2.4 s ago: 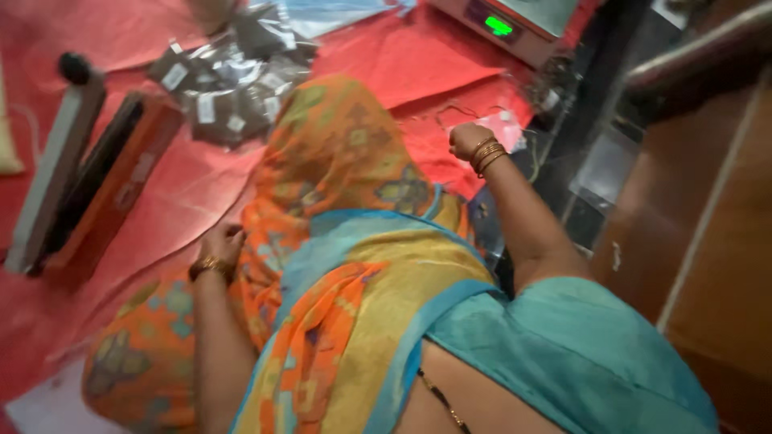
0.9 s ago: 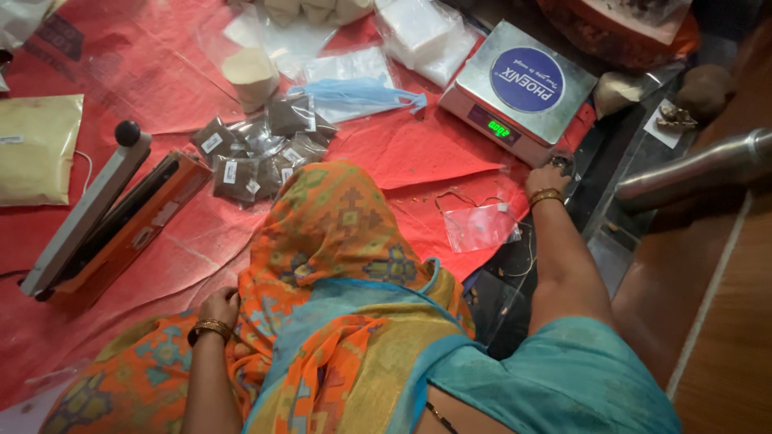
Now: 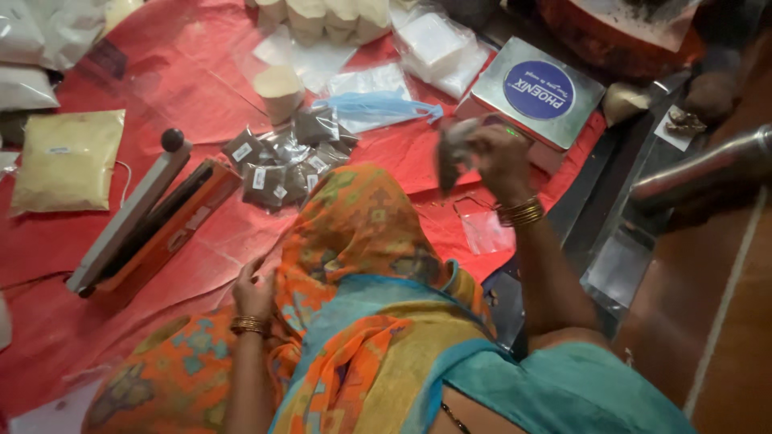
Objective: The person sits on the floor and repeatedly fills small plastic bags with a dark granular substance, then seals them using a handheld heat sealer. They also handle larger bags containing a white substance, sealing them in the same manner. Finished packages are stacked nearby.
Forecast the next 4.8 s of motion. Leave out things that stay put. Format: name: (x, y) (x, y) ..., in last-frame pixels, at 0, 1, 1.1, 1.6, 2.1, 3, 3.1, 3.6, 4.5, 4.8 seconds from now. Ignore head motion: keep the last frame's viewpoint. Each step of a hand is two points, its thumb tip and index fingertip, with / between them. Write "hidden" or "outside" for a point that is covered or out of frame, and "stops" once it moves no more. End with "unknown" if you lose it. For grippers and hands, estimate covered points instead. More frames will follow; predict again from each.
small clear packet of dark spice: (458, 142) (171, 241) (154, 239) (156, 238) (174, 239) (206, 265) (210, 265) (215, 253) (170, 234) (175, 233)
small clear packet of dark spice: (448, 169) (247, 234) (262, 218) (277, 206) (251, 211) hidden hidden hidden hidden hidden
left hand: (272, 267)/(262, 255) (207, 247)/(194, 238) (193, 243)/(186, 237) (195, 245)/(187, 235) (207, 247)/(203, 236) (203, 248)/(203, 245) (195, 248)/(198, 245) (188, 248)/(195, 247) (164, 226)/(181, 219) (181, 226)/(188, 221)
right hand: (471, 151)/(473, 142) (241, 214)/(243, 210) (249, 207)/(257, 208) (277, 188)/(273, 188) (240, 197)/(229, 189) (217, 232)/(211, 232) (222, 230)/(211, 228) (217, 218)/(212, 223) (197, 208)/(198, 205) (189, 205)/(189, 203)

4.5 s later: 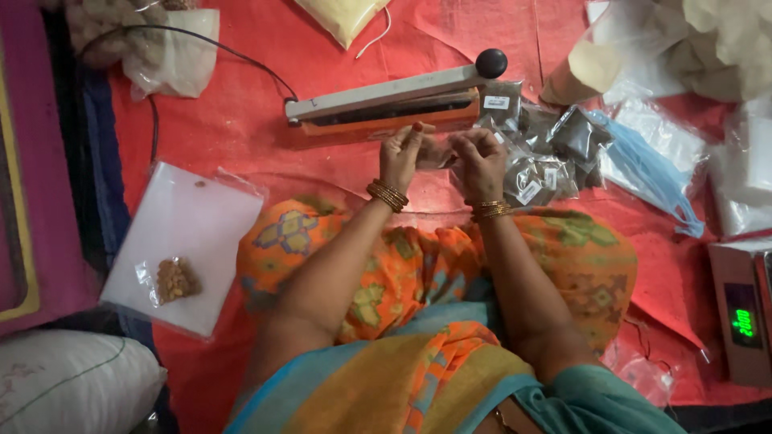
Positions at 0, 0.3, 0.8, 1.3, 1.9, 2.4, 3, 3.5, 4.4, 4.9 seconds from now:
small clear packet of dark spice: (437, 152) (434, 153) (423, 156) (416, 153) (414, 151) (405, 150) (411, 149) (402, 152) (486, 278) (501, 285)
left hand: (420, 128)/(432, 131) (426, 135)/(430, 134) (410, 138)/(412, 142) (395, 127)/(397, 137) (391, 119)/(394, 130) (387, 120)/(388, 129) (414, 123)/(410, 115) (422, 138)/(410, 131) (494, 279)/(500, 265) (489, 267)/(495, 256)
right hand: (461, 140)/(464, 138) (455, 129)/(454, 126) (447, 112)/(441, 118) (471, 82)/(470, 91) (473, 54)/(472, 35) (464, 58)/(459, 49) (462, 87)/(477, 60) unknown

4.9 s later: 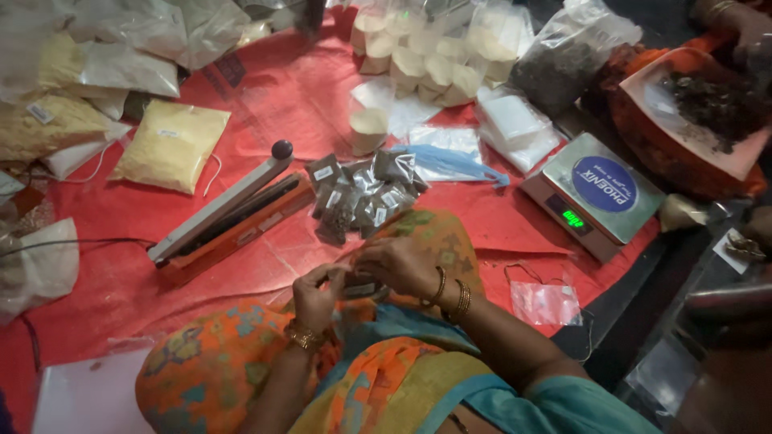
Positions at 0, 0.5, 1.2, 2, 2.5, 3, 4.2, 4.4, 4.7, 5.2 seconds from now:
small clear packet of dark spice: (359, 282) (372, 213) (372, 208) (372, 202) (372, 202) (372, 202) hidden hidden hidden hidden
small clear packet of dark spice: (334, 223) (334, 223) (334, 223) (307, 272) (308, 275) (309, 255) (297, 238) (295, 240) (299, 244) (300, 246)
orange and grey heat sealer: (232, 217) (232, 217) (232, 217) (232, 217) (232, 217) (232, 217) (232, 223) (233, 226) (229, 228) (231, 238)
left hand: (345, 275)/(346, 265) (290, 258)/(296, 252) (274, 254)/(277, 249) (313, 284)/(314, 263) (301, 274)/(303, 263) (275, 236)/(283, 236) (262, 228)/(268, 233) (260, 227)/(263, 227) (265, 231)/(271, 234) (268, 236)/(271, 234)
right hand: (361, 270)/(358, 264) (396, 190)/(388, 187) (351, 208)/(355, 203) (323, 277)/(320, 269) (326, 273)/(334, 262) (311, 213)/(310, 212) (275, 160)/(267, 138) (282, 162)/(276, 143) (279, 163)/(278, 158) (285, 170)/(287, 171)

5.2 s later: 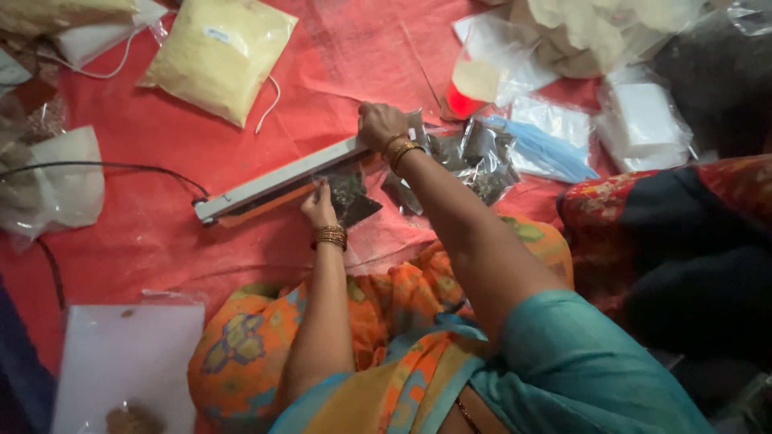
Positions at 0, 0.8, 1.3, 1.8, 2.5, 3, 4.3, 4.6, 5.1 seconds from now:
small clear packet of dark spice: (351, 195) (370, 188) (399, 202) (436, 187) hidden hidden hidden hidden hidden
orange and grey heat sealer: (289, 183) (301, 161) stops
left hand: (325, 183)/(327, 180) (355, 179)/(357, 174) (384, 197)/(387, 188) (378, 191)/(379, 188) (363, 201)/(365, 197) (285, 249)/(282, 240) (253, 307)/(226, 306) (240, 287)/(216, 289) (234, 283)/(209, 291)
right hand: (364, 117)/(364, 117) (389, 188)/(393, 158) (424, 207)/(423, 204) (453, 182)/(450, 181) (528, 234)/(533, 215) (562, 286)/(549, 268) (557, 312)/(573, 283) (559, 310)/(574, 280) (542, 299)/(524, 288)

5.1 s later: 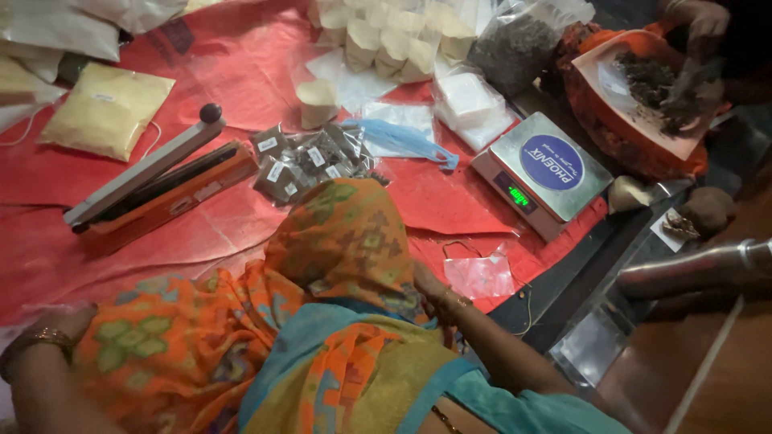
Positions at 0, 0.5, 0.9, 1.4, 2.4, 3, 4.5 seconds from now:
left hand: (83, 302)/(58, 320) (78, 294)/(53, 312) (86, 303)/(55, 335) (118, 305)/(97, 322) (100, 236)/(102, 243) (203, 276)/(196, 269) (207, 279)/(200, 270)
right hand: (400, 263)/(389, 262) (411, 246)/(410, 246) (375, 212)/(376, 183) (354, 183)/(359, 184) stops

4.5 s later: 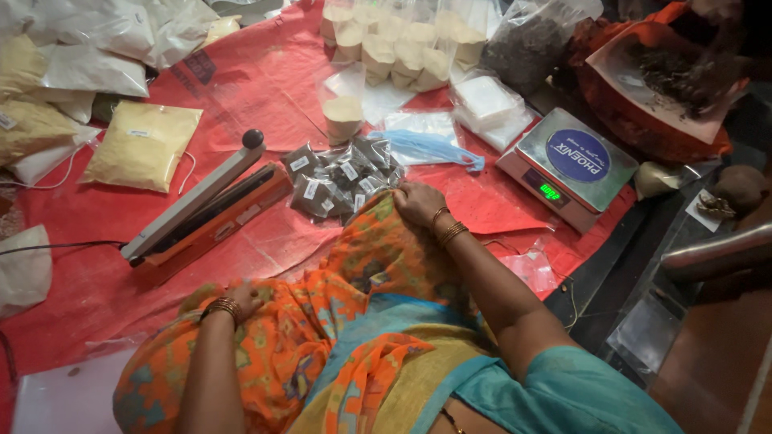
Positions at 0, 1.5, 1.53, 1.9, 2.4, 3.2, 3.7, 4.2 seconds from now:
left hand: (263, 301)/(254, 293) (297, 307)/(296, 305) (297, 306)/(296, 305) (299, 307)/(299, 306) (300, 290)/(305, 279) (370, 301)/(371, 283) (357, 273)/(337, 247) (171, 277)/(113, 274)
right hand: (397, 193)/(401, 195) (395, 195)/(396, 193) (396, 195)/(396, 193) (396, 193)/(397, 193) (397, 193)/(398, 192) (388, 208)/(388, 193) (372, 227)/(368, 193) (383, 213)/(381, 189)

